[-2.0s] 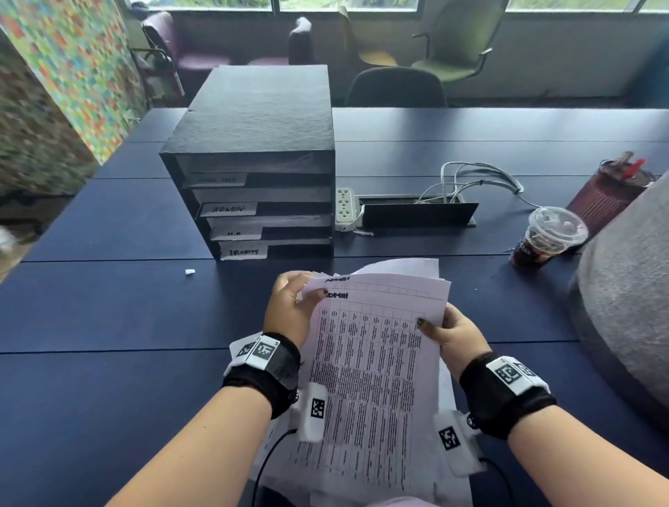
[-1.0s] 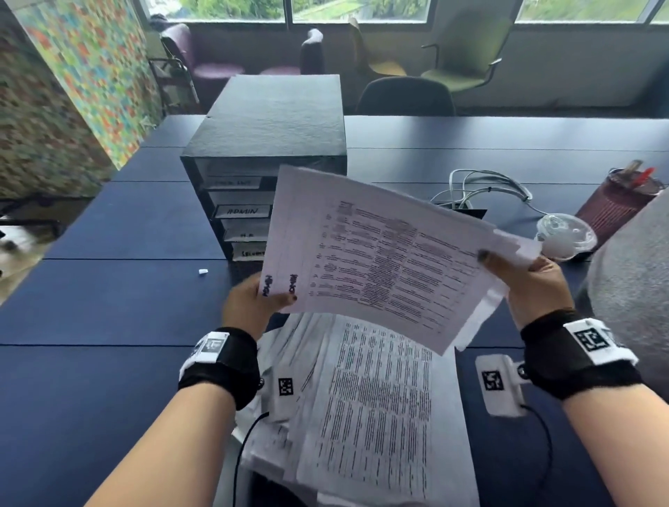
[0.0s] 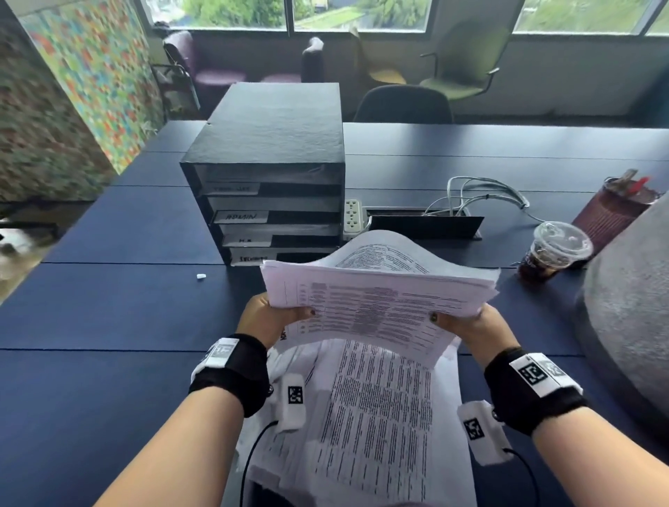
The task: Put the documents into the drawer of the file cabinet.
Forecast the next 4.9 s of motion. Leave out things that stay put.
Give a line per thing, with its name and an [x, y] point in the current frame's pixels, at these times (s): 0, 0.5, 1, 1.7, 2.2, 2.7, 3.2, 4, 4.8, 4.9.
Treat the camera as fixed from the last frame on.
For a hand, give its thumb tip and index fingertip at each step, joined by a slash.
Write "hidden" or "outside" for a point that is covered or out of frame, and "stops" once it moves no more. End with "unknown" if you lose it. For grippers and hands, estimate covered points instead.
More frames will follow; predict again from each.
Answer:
stack of printed documents: [378, 301] [368, 299] [354, 294] [401, 343] [395, 383] [391, 392] [388, 403] [392, 407] [382, 407] [382, 407]
left hand: [313, 314]/[309, 297] [290, 308]/[288, 292] [269, 295]/[269, 277] [332, 278]/[330, 271] [334, 332]/[342, 333] [336, 336]/[355, 333] [322, 327]/[333, 317] [337, 344]/[356, 343] [347, 330]/[331, 305] [344, 330]/[328, 301]
right hand: [429, 324]/[433, 298] [449, 315]/[448, 312] [444, 298]/[449, 286] [422, 290]/[421, 275] [431, 335]/[447, 316] [437, 326]/[438, 297] [413, 342]/[410, 340] [411, 341]/[408, 338] [390, 335]/[388, 336] [389, 332]/[387, 334]

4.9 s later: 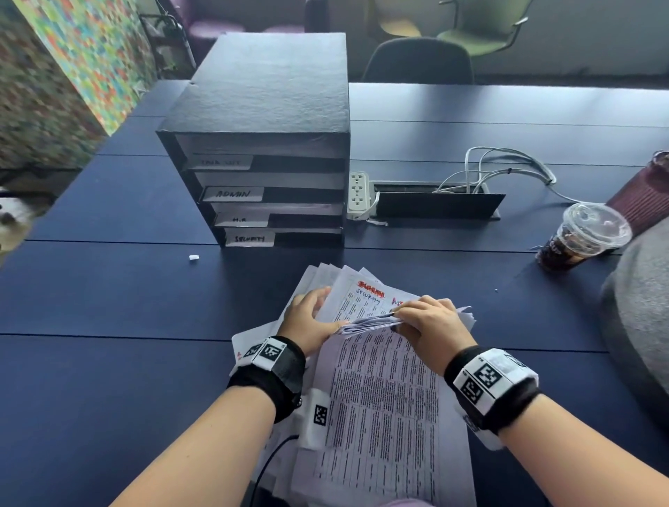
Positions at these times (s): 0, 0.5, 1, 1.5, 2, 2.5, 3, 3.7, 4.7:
stack of printed documents: [385, 406] [381, 402] [381, 408] [381, 408] [378, 403] [375, 396] [380, 394] [386, 405] [426, 401]
single printed sheet: hidden hidden hidden hidden hidden hidden [321, 312] [273, 201] [327, 300]
left hand: [346, 322]/[330, 288] [339, 308]/[345, 313] [338, 317]/[320, 283] [332, 328]/[322, 299] [340, 304]/[343, 308] [325, 307]/[333, 315] [314, 295]/[320, 304] [167, 185]/[175, 197] [242, 242]/[245, 248]
right hand: [395, 326]/[393, 328] [395, 326]/[397, 329] [393, 333]/[387, 331] [388, 339]/[380, 333] [384, 333]/[378, 328] [393, 319]/[395, 318] [395, 314]/[394, 309] [399, 319]/[397, 313] [434, 327]/[434, 317]

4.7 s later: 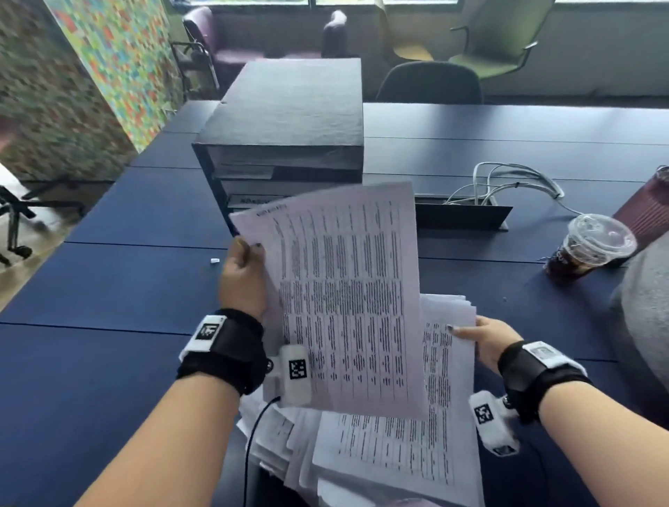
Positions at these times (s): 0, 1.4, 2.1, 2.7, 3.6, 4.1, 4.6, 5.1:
stack of printed documents: [434, 402] [407, 392] [405, 398] [400, 401] stops
left hand: [264, 242]/[266, 247] [361, 328]/[375, 310] [332, 291]/[346, 297] [355, 318]/[332, 294] [362, 306]/[347, 313] [355, 321]/[336, 299] [354, 323]/[345, 340] [356, 325]/[351, 322]
right hand: [442, 330]/[442, 321] [412, 304]/[399, 278] [409, 323]/[408, 315] [403, 339]/[403, 332] [401, 338]/[399, 328] [406, 337]/[405, 327] [405, 338]/[399, 324] [405, 336]/[399, 321]

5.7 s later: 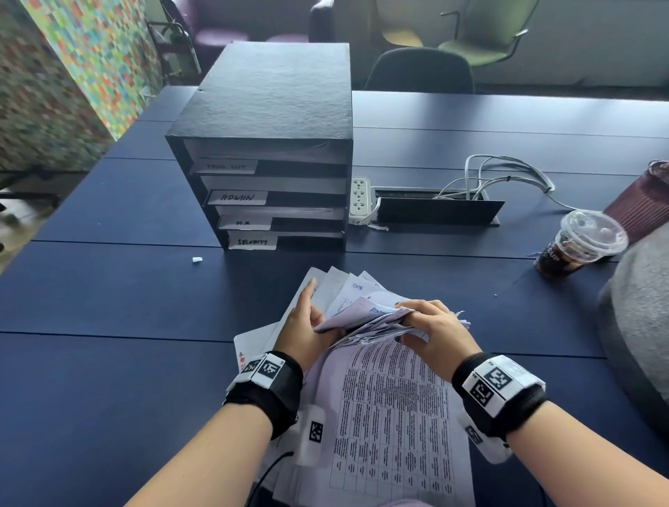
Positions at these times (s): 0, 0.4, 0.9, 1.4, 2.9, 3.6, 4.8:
stack of printed documents: [393, 408] [393, 408] [393, 408] [393, 411] [392, 408] [395, 412] [386, 420]
left hand: [346, 324]/[329, 285] [346, 332]/[349, 313] [340, 329]/[334, 334] [350, 332]/[357, 323] [343, 324]/[347, 325] [326, 311]/[311, 324] [330, 315]/[329, 321]
right hand: [398, 340]/[392, 324] [398, 339]/[392, 323] [396, 338]/[391, 324] [399, 342]/[394, 328] [397, 337]/[391, 321] [398, 343]/[399, 339] [387, 351]/[383, 339]

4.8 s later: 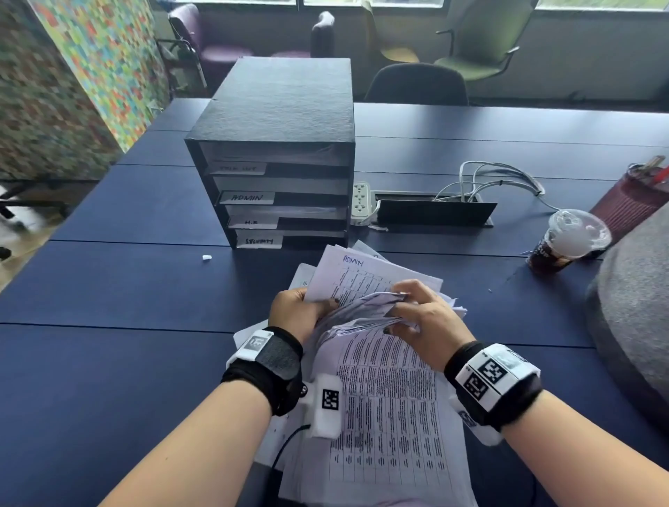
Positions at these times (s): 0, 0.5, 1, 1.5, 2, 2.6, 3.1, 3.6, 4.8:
stack of printed documents: [387, 399] [393, 398] [395, 401] [404, 404] [425, 388] [458, 355] [410, 340] [387, 375] [355, 254]
bunch of printed sheets with red writing: [368, 280] [342, 270] [285, 171] [290, 217] [294, 334] [278, 336] [293, 329] hidden hidden
left hand: [334, 304]/[333, 308] [318, 260]/[313, 248] [221, 162]/[203, 150] [211, 192]/[195, 170] [247, 290]/[231, 279] [207, 306]/[214, 289] [280, 299]/[284, 287] [327, 306]/[330, 301] [283, 263]/[271, 245]
right hand: [387, 337]/[383, 326] [395, 315]/[390, 301] [409, 326]/[406, 307] [443, 327]/[447, 315] [445, 352]/[449, 344] [495, 303]/[496, 293] [450, 287]/[449, 272] [422, 324]/[424, 323] [429, 334]/[418, 315]

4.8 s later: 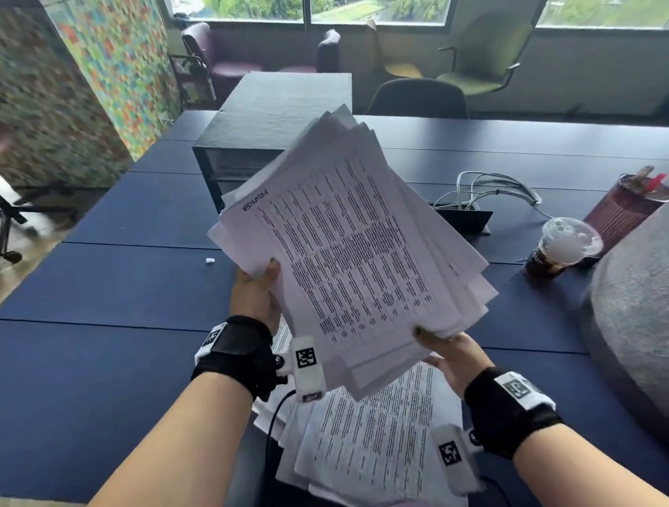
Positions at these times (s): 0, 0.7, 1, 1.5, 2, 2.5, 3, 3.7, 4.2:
stack of printed documents: [350, 256] [373, 263] [383, 245] [372, 289] [373, 287] [363, 278] [364, 284] [358, 276] [348, 275]
left hand: [282, 264]/[270, 246] [298, 277]/[284, 255] [284, 285]/[273, 270] [289, 295]/[284, 287] [296, 280]/[274, 261] [284, 258]/[276, 246] [295, 293]/[288, 277] [282, 273]/[281, 255] [293, 277]/[273, 254]
right hand: [419, 333]/[412, 317] [438, 311]/[438, 284] [460, 289]/[468, 266] [442, 302]/[446, 280] [445, 298]/[452, 266] [430, 286]/[455, 248] [421, 319]/[431, 301] [443, 277]/[455, 257] [441, 258]/[447, 215]

